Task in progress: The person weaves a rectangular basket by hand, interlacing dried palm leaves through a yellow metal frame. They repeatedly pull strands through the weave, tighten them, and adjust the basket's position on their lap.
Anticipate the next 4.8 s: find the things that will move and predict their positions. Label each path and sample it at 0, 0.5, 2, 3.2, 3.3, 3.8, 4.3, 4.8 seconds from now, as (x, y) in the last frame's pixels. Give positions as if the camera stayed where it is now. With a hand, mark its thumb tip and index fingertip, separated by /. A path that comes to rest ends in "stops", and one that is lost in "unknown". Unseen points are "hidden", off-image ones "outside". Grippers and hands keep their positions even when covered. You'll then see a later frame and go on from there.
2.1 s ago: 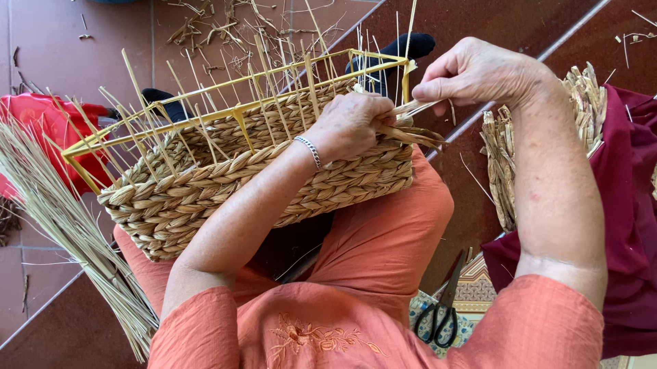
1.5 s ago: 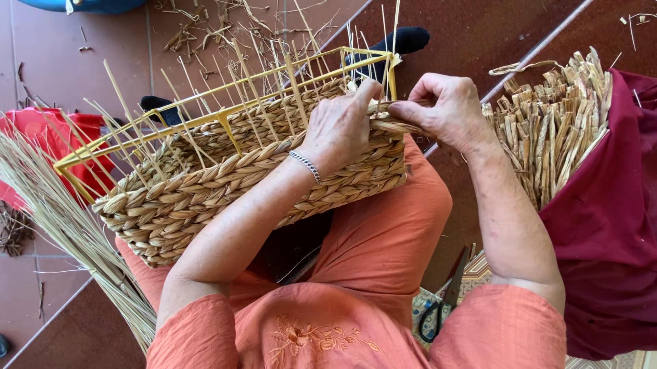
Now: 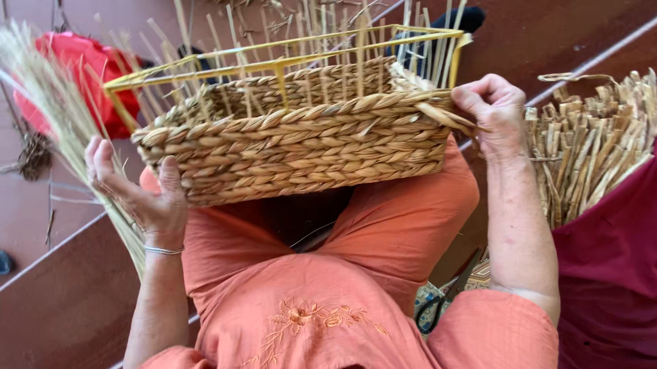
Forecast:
woven basket with yellow metal frame: (293, 123) (264, 136) (276, 150) (251, 134) (251, 135) (261, 136) stops
dried palm leaf strand: hidden hidden (567, 163) (484, 204) (497, 201) (499, 202) (497, 209) (495, 215)
left hand: (175, 150)/(110, 140) (111, 132)/(120, 127) (380, 177)/(379, 169) (381, 158)/(381, 144) (379, 156)/(386, 120) (372, 185)/(404, 164) (391, 154)/(395, 135) (388, 172)/(401, 156)
right hand: (457, 92)/(465, 94) (431, 134)/(435, 139) (560, 152)/(561, 155) (396, 169)/(416, 160) (411, 177)/(428, 170) (434, 193)/(433, 185) (424, 158)/(421, 149) (419, 178)/(423, 171)

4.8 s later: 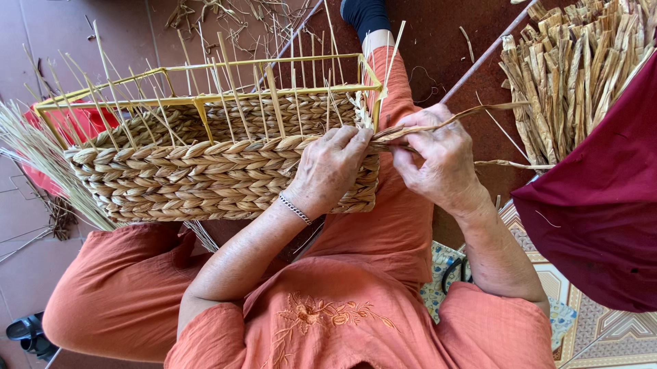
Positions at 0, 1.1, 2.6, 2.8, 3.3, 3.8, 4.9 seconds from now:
woven basket with yellow metal frame: (224, 146) (228, 147) (242, 146) (228, 150) (229, 150) (227, 147) (251, 113)
dried palm leaf strand: (477, 163) (467, 174) (455, 183) (441, 183) (443, 183) (464, 181) hidden
dried palm leaf strand: hidden hidden (559, 97) (519, 139) (474, 131) (464, 140) hidden
left hand: (359, 148)/(367, 129) (353, 145)/(357, 134) (365, 132)/(367, 129) (353, 135)/(358, 133) (352, 130)/(360, 134) (360, 139)/(353, 146) (141, 54)/(158, 80)
right hand: (391, 146)/(393, 138) (383, 120)/(376, 100) (548, 97)/(548, 89) (425, 137)/(438, 124) (386, 136)/(392, 126) (392, 168)/(393, 148) (338, 102)/(330, 89)

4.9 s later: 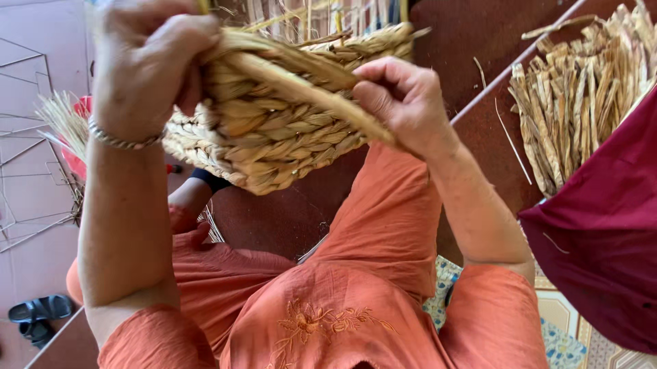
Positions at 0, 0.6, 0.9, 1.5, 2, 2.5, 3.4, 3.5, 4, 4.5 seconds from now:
woven basket with yellow metal frame: (282, 92) (297, 133) (274, 153) (231, 168) (256, 145) (258, 146) (251, 148) (243, 152) (254, 143) (256, 138)
left hand: (203, 29)/(212, 53) (190, 146)/(198, 154) (186, 163)/(154, 143) (216, 196)/(202, 171) (211, 191)/(200, 165) (210, 171)/(198, 170) (209, 186)/(228, 161) (209, 194)/(223, 160) (257, 185)/(243, 169) (227, 171)/(221, 164)
right hand: (357, 93)/(352, 82) (294, 201)/(294, 189) (298, 208)/(296, 197) (237, 195)/(227, 195) (298, 140)/(305, 139) (251, 178)/(270, 175) (253, 211)/(253, 188) (248, 213)/(235, 185) (248, 174)/(250, 164) (248, 173)/(269, 166)

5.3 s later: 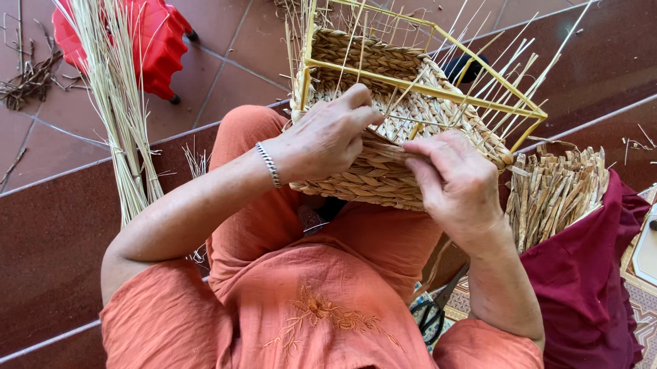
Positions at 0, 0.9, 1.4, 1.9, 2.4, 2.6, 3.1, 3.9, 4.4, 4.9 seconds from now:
dried palm leaf strand: hidden hidden hidden hidden (566, 193) (565, 198) (593, 176) (496, 177) (470, 171) hidden
left hand: (357, 137)/(380, 118) (356, 156)/(360, 146) (359, 120)/(364, 100) (357, 126)/(355, 114) (353, 124)/(349, 116) (347, 125)/(343, 118) (362, 133)/(362, 125) (352, 164)/(352, 156) (372, 127)/(381, 110) (374, 165)/(394, 137)
right hand: (410, 161)/(411, 141) (379, 134)/(409, 146) (453, 192)/(459, 193) (537, 193)/(539, 193) (551, 180)/(556, 188) (558, 183)/(563, 191) (590, 166)/(590, 169) (374, 138)/(384, 142) (393, 160)/(398, 153) (405, 148)/(407, 141)

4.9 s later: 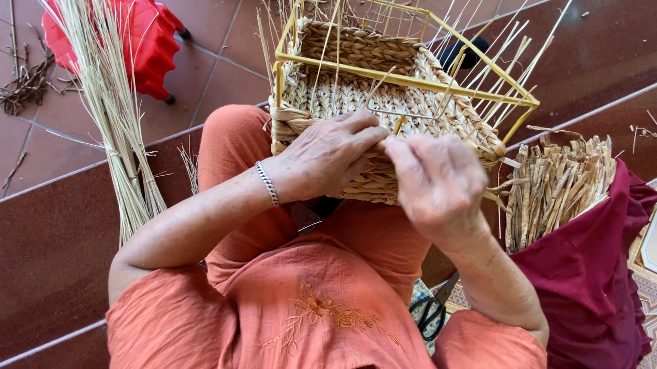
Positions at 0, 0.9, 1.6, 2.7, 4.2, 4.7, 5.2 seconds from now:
left hand: (364, 163)/(384, 133) (371, 124)/(373, 113) (373, 122)/(381, 74) (364, 112)/(378, 111) (382, 102)/(375, 106) (410, 124)/(399, 127) (419, 135)/(420, 141)
right hand: (394, 145)/(395, 139) (433, 161)/(444, 165) (423, 224)/(429, 198) (389, 149)/(383, 134) (378, 153)/(380, 138) (374, 157)/(376, 139) (461, 138)/(464, 103)

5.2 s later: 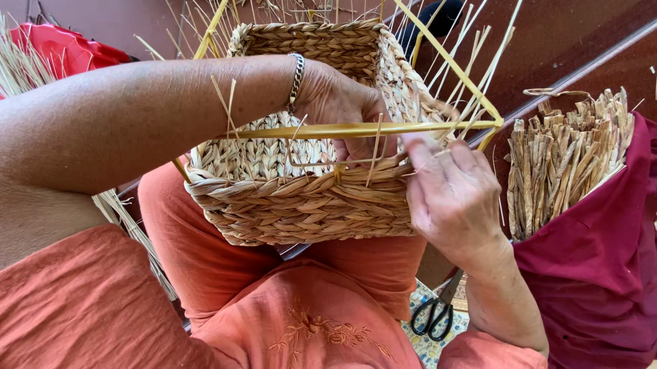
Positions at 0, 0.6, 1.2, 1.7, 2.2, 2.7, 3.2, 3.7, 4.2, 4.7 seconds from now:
woven basket with yellow metal frame: (323, 135) (313, 157) (317, 168) (298, 176) (301, 160) (294, 171) (299, 165) (292, 165) (291, 162) (318, 172)
left hand: (372, 170)/(378, 171) (200, 138)/(154, 87) (246, 168)/(173, 124) (205, 156)/(143, 117) (288, 182)/(312, 148) (325, 180)/(314, 177) (326, 190)/(344, 171) (360, 217)/(340, 192) (347, 205)/(351, 184) (369, 228)/(385, 217)
right hand: (420, 169)/(413, 134) (404, 141)/(408, 156) (323, 100)/(325, 99) (383, 200)/(392, 186) (397, 252)/(401, 237) (451, 243)/(478, 235) (361, 211)/(371, 205) (365, 185)/(374, 181) (369, 196)/(371, 198) (409, 191)/(408, 188)

